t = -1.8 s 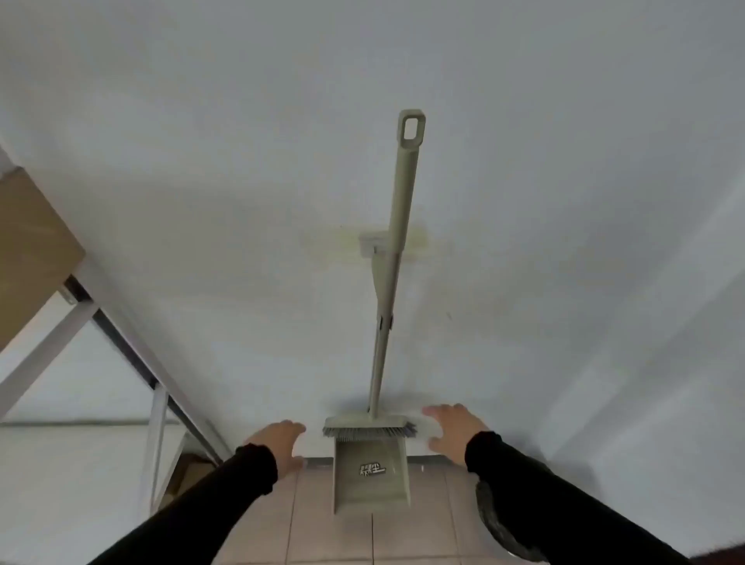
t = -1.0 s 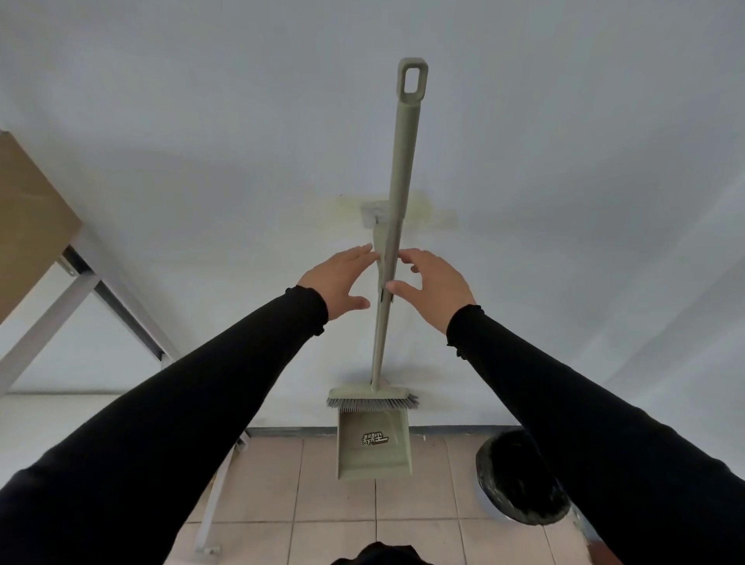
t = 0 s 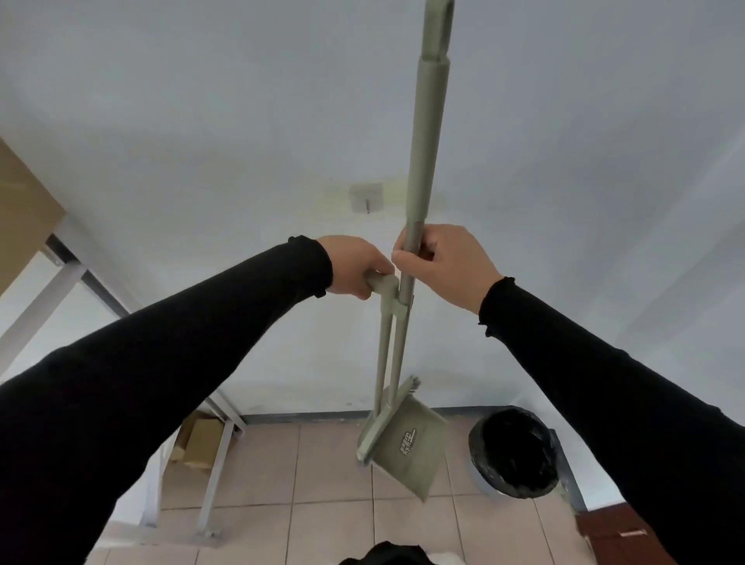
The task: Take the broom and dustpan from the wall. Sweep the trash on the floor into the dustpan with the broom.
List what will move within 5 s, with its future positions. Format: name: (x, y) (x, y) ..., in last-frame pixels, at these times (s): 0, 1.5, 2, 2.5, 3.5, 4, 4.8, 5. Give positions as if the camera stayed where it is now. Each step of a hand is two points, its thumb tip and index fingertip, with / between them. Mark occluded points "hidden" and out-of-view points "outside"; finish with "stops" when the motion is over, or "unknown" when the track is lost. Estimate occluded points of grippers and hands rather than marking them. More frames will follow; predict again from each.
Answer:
grey-green broom: (409, 274) outside outside outside outside outside outside outside
grey-green long-handled dustpan: (405, 440) outside outside outside outside hidden hidden hidden
left hand: (364, 288)/(374, 285) outside outside outside unknown
right hand: (398, 254)/(401, 265) outside outside outside outside unknown

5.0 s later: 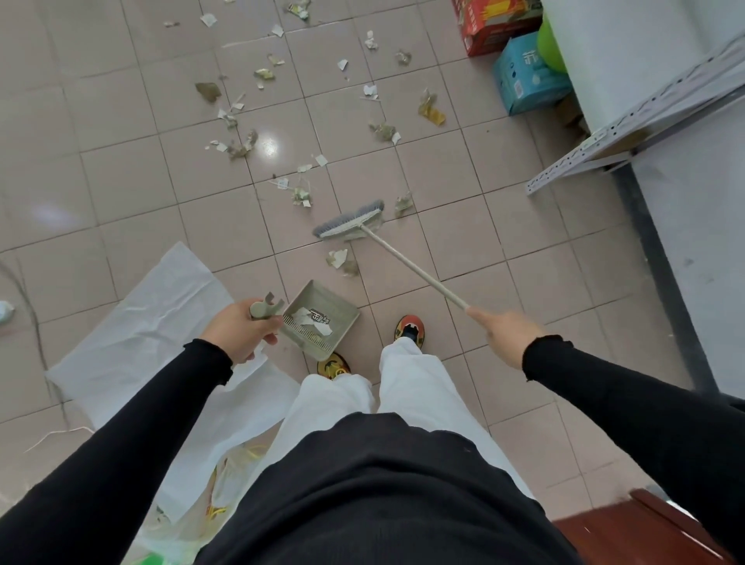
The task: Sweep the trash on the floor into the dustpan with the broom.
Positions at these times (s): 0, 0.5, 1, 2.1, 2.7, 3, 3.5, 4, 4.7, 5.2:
grey-green broom: (417, 270) (393, 329) (391, 342) (424, 256) (361, 256) (332, 202) (285, 189) (315, 138) (284, 135) (229, 149)
grey-green long-handled dustpan: (317, 319) (319, 318) (313, 322) (352, 227) (297, 206) (230, 190) (199, 162) (204, 147) (203, 113) (161, 88)
crumpled white paper: (338, 257) (322, 281) (305, 305) hidden hidden hidden hidden hidden hidden hidden
left hand: (277, 318)/(277, 322) (284, 306)/(283, 308) (280, 314)/(281, 316) (323, 195)/(319, 200) (278, 194)/(278, 200) (194, 176)/(196, 180) (163, 132)/(165, 141) (162, 117)/(163, 125) (160, 78)/(158, 83) (131, 66)/(131, 70)
right hand: (498, 329)/(472, 302) (430, 381)/(415, 357) (427, 391)/(419, 365) (470, 287)/(452, 281) (388, 310)/(390, 296) (351, 253)/(357, 239) (301, 221)/(302, 228) (328, 171)/(329, 177) (313, 171)/(311, 172) (254, 190)/(256, 187)

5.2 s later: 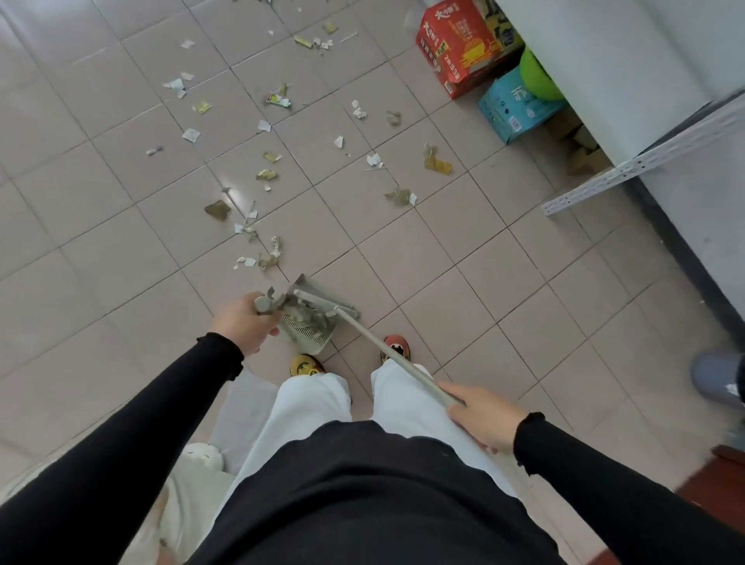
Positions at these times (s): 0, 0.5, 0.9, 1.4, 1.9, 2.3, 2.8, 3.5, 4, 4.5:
grey-green broom: (390, 353) (387, 329) (471, 239) (477, 192) (478, 191) (472, 206) (403, 214) (310, 241) (279, 301) (250, 297)
grey-green long-handled dustpan: (310, 319) (308, 282) (378, 220) (422, 163) (420, 156) (410, 162) (315, 206) (191, 278) (180, 282) (170, 287)
crumpled olive and white scrap: (400, 197) (400, 197) (400, 197) (443, 145) hidden hidden hidden hidden hidden hidden
left hand: (277, 310)/(277, 314) (277, 287)/(278, 289) (340, 213)/(342, 214) (401, 136)/(396, 141) (398, 136)/(393, 140) (370, 151)/(368, 152) (225, 222)/(237, 216) (107, 290)/(113, 289) (113, 287)/(116, 289) (100, 298)/(101, 299)
right hand: (453, 402)/(432, 385) (433, 387)/(425, 360) (492, 283)/(485, 265) (499, 228)/(485, 225) (500, 230)/(486, 224) (507, 257)/(497, 241) (436, 266)/(431, 246) (342, 288)/(337, 268) (331, 328)/(316, 321) (286, 327)/(286, 322)

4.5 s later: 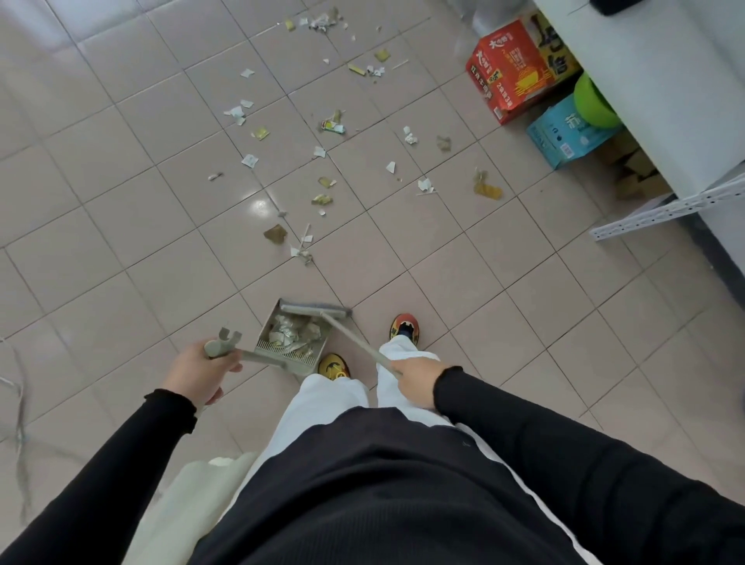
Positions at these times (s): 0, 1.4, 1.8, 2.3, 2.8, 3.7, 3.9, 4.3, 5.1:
grey-green broom: (364, 346) (368, 237) (373, 264) (323, 287) (281, 224) (270, 249) (252, 275) (276, 275) (349, 163)
grey-green long-handled dustpan: (294, 338) (286, 270) (286, 254) (247, 262) (200, 255) (189, 251) (187, 256) (188, 248) (261, 163)
left hand: (236, 350)/(237, 352) (229, 288)/(233, 293) (230, 271)/(234, 274) (205, 279)/(207, 287) (145, 270)/(148, 269) (134, 260)/(138, 263) (133, 262)/(136, 265) (132, 258)/(136, 254) (219, 143)/(221, 148)
right hand: (405, 379)/(397, 370) (397, 274)/(392, 270) (432, 298)/(413, 291) (384, 324)/(367, 315) (318, 263)/(309, 265) (298, 294)/(296, 289) (290, 307)/(289, 297) (323, 315)/(314, 298) (368, 199)/(360, 203)

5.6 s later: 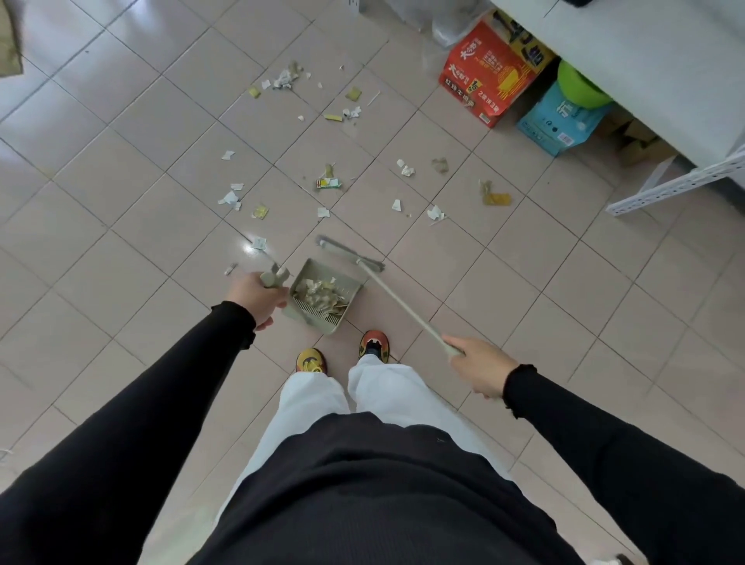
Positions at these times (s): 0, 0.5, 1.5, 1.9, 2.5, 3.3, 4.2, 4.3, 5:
grey-green broom: (407, 309) (370, 328) (541, 220) (576, 190) (534, 240) (521, 252) (398, 289) (385, 296) (351, 321)
grey-green long-handled dustpan: (321, 296) (295, 289) (439, 203) (483, 181) (475, 181) (475, 200) (338, 234) (319, 241) (225, 302)
orange-yellow wrapper: (496, 196) (496, 196) (496, 196) (496, 196) (435, 228) (416, 249) (416, 249) (416, 249) (337, 263)
left hand: (283, 291)/(283, 294) (261, 291)/(265, 293) (396, 201)/(401, 199) (446, 173)/(450, 174) (454, 162)/(452, 163) (444, 188)/(448, 186) (272, 248)/(281, 240) (251, 255)/(260, 246) (150, 305)/(159, 300)
right hand: (460, 354)/(440, 334) (421, 381)/(406, 357) (544, 278)/(543, 263) (572, 227)/(567, 228) (558, 292)/(543, 275) (539, 301)/(530, 286) (396, 359)/(408, 337) (382, 364)/(396, 340) (338, 359)/(345, 351)

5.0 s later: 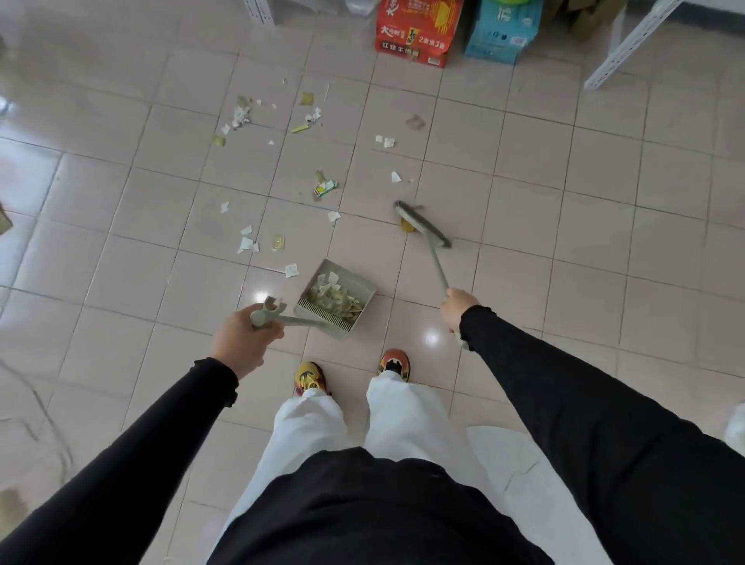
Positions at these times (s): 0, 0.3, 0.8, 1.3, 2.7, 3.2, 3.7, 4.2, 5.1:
grey-green broom: (440, 271) (360, 311) (265, 339) (234, 368) (210, 272) (200, 257) (206, 260) (202, 272) (237, 219)
grey-green long-handled dustpan: (335, 298) (270, 338) (153, 385) (146, 370) (132, 319) (135, 288) (131, 287) (137, 273) (147, 238)
orange-yellow wrapper: (406, 224) (322, 266) (185, 303) (144, 340) (120, 297) (126, 266) (126, 272) (134, 258) (141, 226)
left hand: (276, 329)/(280, 323) (211, 362)/(219, 351) (84, 405)/(92, 400) (91, 387)/(97, 384) (84, 342)/(93, 337) (87, 290)/(88, 289) (86, 294)/(87, 295) (87, 286)/(94, 283) (94, 255)/(99, 252)
right hand: (448, 309)/(447, 302) (376, 359)/(374, 339) (295, 395)/(290, 373) (262, 408)/(261, 391) (234, 303)/(239, 288) (235, 281)/(227, 281) (238, 286)/(237, 277) (253, 298)/(247, 282) (286, 227)/(278, 225)

